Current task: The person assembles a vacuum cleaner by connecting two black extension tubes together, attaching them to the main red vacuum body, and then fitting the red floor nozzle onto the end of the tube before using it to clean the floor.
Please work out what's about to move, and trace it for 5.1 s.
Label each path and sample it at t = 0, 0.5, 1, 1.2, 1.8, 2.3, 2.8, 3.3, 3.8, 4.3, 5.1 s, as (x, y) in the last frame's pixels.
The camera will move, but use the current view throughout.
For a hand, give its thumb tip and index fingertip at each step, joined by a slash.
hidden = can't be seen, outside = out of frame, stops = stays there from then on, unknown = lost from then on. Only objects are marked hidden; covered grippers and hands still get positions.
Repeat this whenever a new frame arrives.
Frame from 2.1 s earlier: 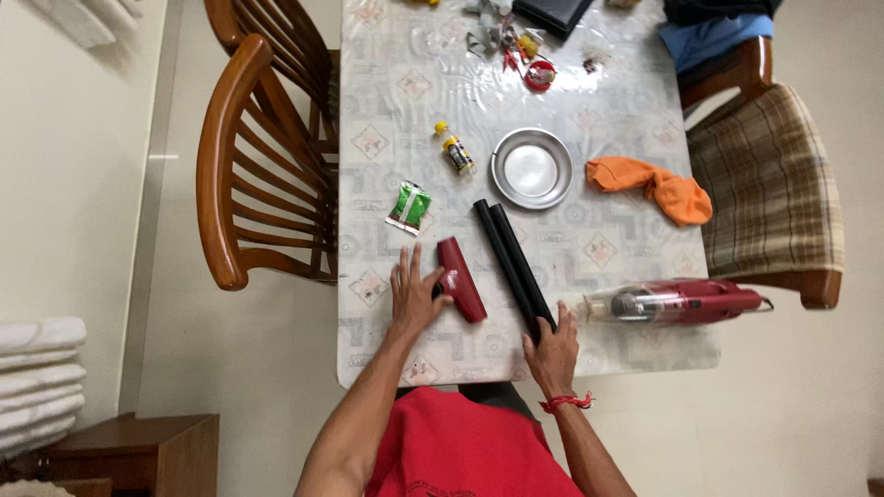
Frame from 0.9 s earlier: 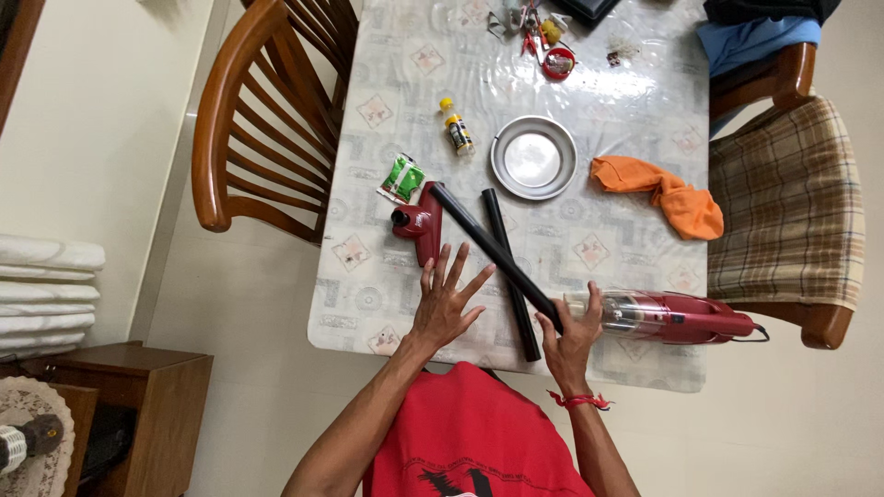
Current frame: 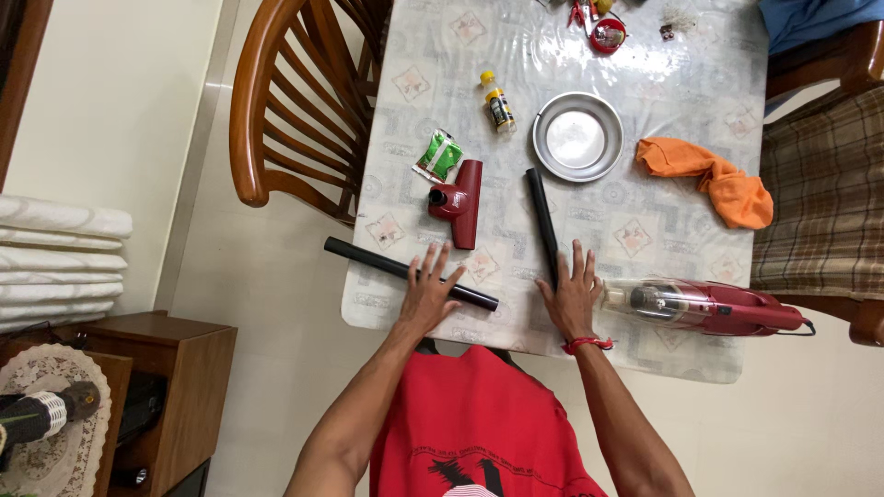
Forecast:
black extension tube: (410, 273) (391, 260) (383, 258) (384, 258) (373, 256) (362, 259) (338, 287) (338, 284) (354, 281) (353, 263) (360, 257)
black extension tube: (550, 251) (553, 286) (535, 312) (553, 301) (531, 263) (503, 246) (528, 237) (542, 247) (554, 247) (569, 260) (585, 271)
left hand: (461, 309)/(463, 268) (458, 288)/(455, 273) (450, 292)/(450, 266) (452, 295)/(452, 267) (444, 293)/(448, 272) (433, 288)/(434, 269) (422, 282)/(417, 262) (430, 273)/(424, 251) (444, 271)/(437, 248) (458, 272)/(456, 249) (462, 273)/(454, 250)
right hand: (538, 281)/(561, 254) (566, 315)/(561, 283) (504, 298)/(510, 273) (518, 288)/(527, 266) (541, 260)/(566, 240) (468, 306)/(462, 283) (472, 276)/(470, 252) (469, 265)/(469, 241) (483, 266)/(480, 240) (491, 272)/(494, 247) (484, 276)/(490, 254)

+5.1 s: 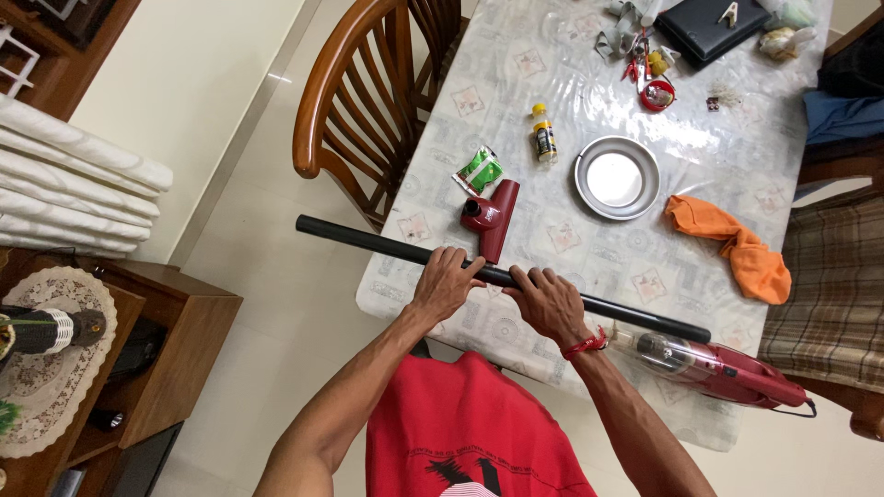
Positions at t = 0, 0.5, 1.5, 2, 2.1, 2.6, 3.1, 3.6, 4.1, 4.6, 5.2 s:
black extension tube: (391, 247) (393, 275) (393, 254) (394, 322) (393, 347) (405, 412) (452, 376) (469, 344) (487, 354) (532, 396) (497, 422)
black extension tube: (601, 306) (614, 305) (613, 315) (632, 434) (632, 475) outside outside (703, 472) (728, 469) (789, 474) (778, 475)
left hand: (483, 283)/(480, 259) (474, 304)/(472, 279) (501, 298)/(481, 281) (499, 395)/(464, 360) (501, 420)/(465, 384) (514, 492)/(485, 453) (552, 455)/(524, 414) (567, 417)/(544, 379) (588, 422)/(566, 386) (643, 444)/(619, 413) (583, 413)/(579, 429)
right hand: (505, 289)/(515, 269) (512, 303)/(524, 291) (513, 306)/(541, 296) (509, 390)/(550, 392) (508, 422)/(551, 430) outside (566, 462)/(597, 449) (585, 427)/(612, 413) (607, 428)/(633, 410) (663, 449)/(691, 434) (656, 441)/(687, 455)

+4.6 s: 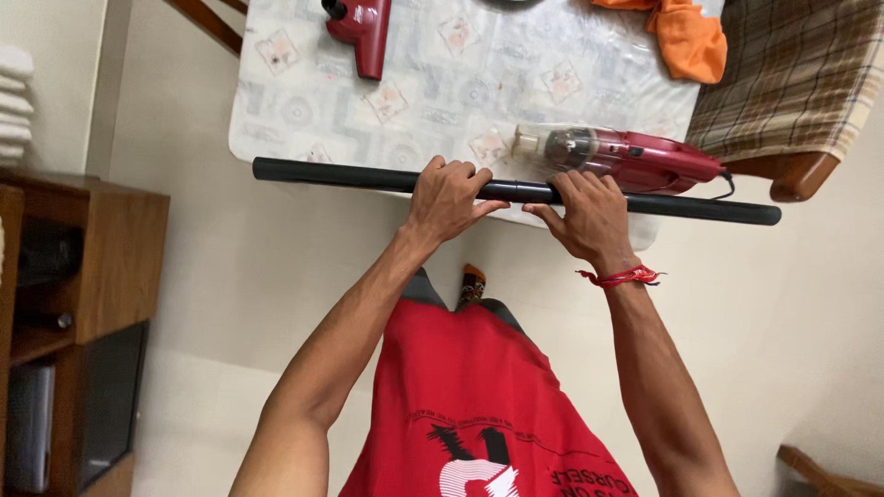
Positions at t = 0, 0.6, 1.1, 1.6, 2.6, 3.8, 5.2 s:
black extension tube: (381, 178) (357, 217) (325, 165) (225, 95) (205, 67) (220, 10) (233, 32)
black extension tube: (646, 203) (638, 209) (589, 163) (455, 77) (414, 96) (421, 92) (436, 107)
left hand: (507, 210)/(481, 184) (455, 199)/(452, 217) (421, 164)/(420, 162) (341, 118)/(326, 83) (348, 100)/(349, 83) (492, 126)/(499, 98) (509, 136)/(478, 123)
right hand: (523, 208)/(555, 190) (514, 201)/(554, 215) (468, 156)/(498, 167) (417, 94)/(412, 69) (457, 110)/(455, 88) (530, 149)/(546, 98) (543, 143)/(561, 91)

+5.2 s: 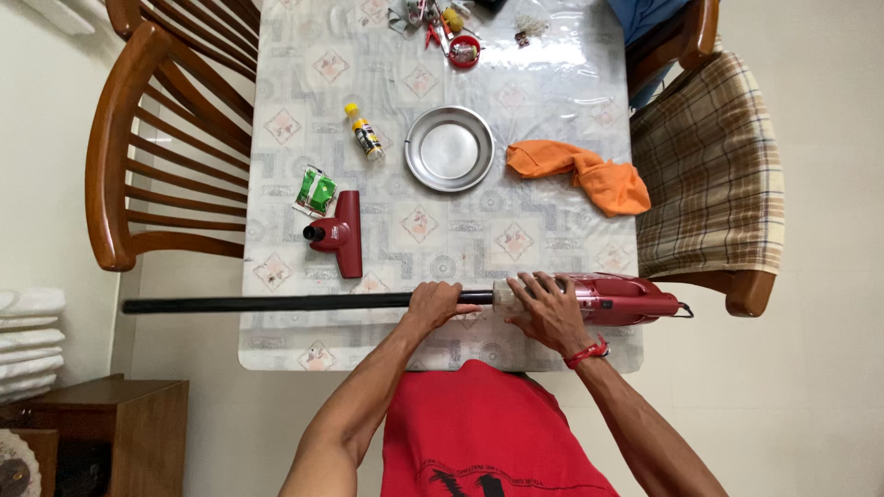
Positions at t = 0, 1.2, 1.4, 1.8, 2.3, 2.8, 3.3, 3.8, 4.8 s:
black extension tube: (221, 304) (204, 330) (209, 317) (226, 298) (217, 299) (199, 318) (236, 324) (248, 313) (248, 313)
black extension tube: (407, 300) (406, 311) (408, 304) (414, 293) (409, 295) (404, 304) (415, 307) (458, 302) (458, 302)
red floor nozzle: (341, 233) (341, 233) (341, 233) (341, 233) (341, 233) (341, 233) (341, 233) (341, 233) (318, 253)
left hand: (478, 313)/(448, 303) (480, 310)/(445, 310) (481, 308)/(448, 304) (479, 305)/(463, 288) (489, 308)/(462, 289) (496, 309)/(459, 312) (489, 314)/(462, 303) (427, 329)/(406, 293) (158, 440)/(109, 426)
right hand: (507, 323)/(510, 280) (517, 321)/(518, 282) (518, 319)/(520, 280) (517, 315)/(520, 275) (515, 314)/(526, 270) (517, 316)/(531, 274) (512, 318)/(526, 279) (495, 312)/(503, 272) (272, 264)/(266, 245)

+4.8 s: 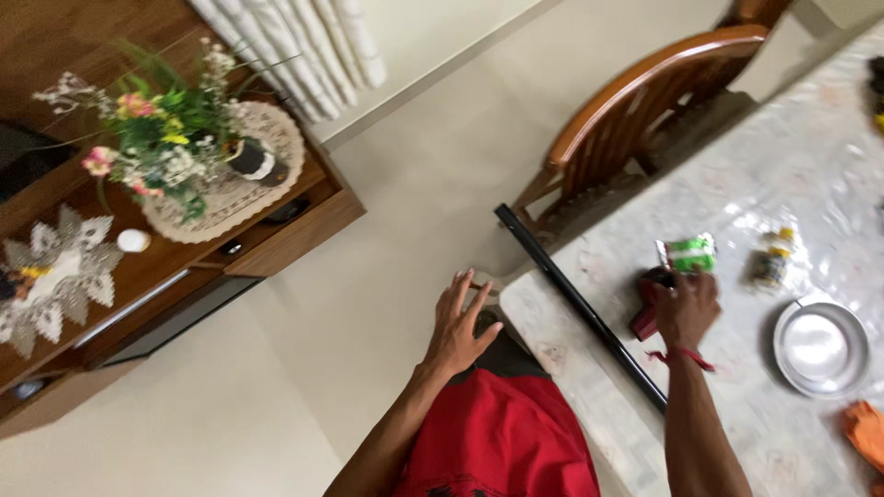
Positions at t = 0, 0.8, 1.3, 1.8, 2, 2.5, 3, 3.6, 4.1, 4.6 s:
black extension tube: (630, 366) (630, 366) (630, 366) (630, 366) (630, 366) (682, 445) (678, 446) (671, 449) stops
red floor nozzle: (653, 300) (513, 214) (478, 154) (473, 129) (461, 140) (466, 170) (475, 179) (474, 178) (479, 176) (476, 186)
left hand: (499, 326)/(487, 282) (510, 173)/(512, 185) (491, 102)/(493, 132) (463, 83)/(473, 116) (456, 115)/(467, 129) (463, 153)/(463, 152) (477, 163)/(475, 158) (477, 172)/(475, 162) (477, 181)/(484, 159) (495, 169)/(475, 166)
right hand: (653, 289)/(670, 274) (543, 207)/(556, 216) (508, 147)/(510, 163) (505, 137)/(498, 139) (503, 141)/(485, 145) (516, 209)/(533, 201) (513, 209)/(528, 199) (501, 201)/(521, 202) stops

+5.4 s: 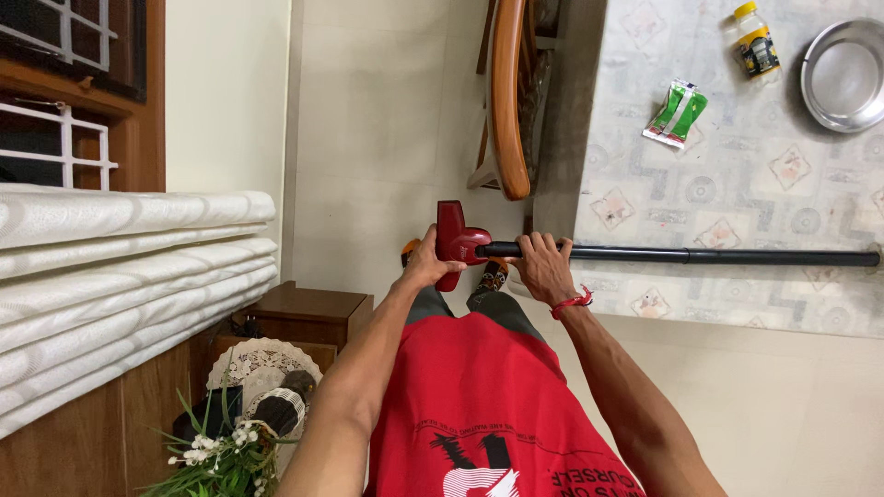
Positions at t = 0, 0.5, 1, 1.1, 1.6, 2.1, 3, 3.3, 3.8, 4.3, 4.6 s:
left hand: (465, 270)/(444, 229) (459, 226)/(439, 227) (456, 225)/(448, 229) (458, 228)/(445, 229) (449, 211)/(466, 227) (445, 217)/(451, 233) (450, 212)/(443, 231) (446, 229)/(419, 213) (496, 291)/(488, 248) (468, 288)/(456, 240) (460, 263)/(426, 235)
right hand: (507, 258)/(522, 245) (506, 258)/(518, 239) (505, 258)/(518, 239) (503, 259)/(520, 241) (504, 253)/(522, 245) (508, 258)/(520, 242) (509, 258)/(521, 239) (507, 263)/(523, 228) (577, 296)/(610, 270) (564, 371)/(598, 360) (574, 366)/(601, 353)

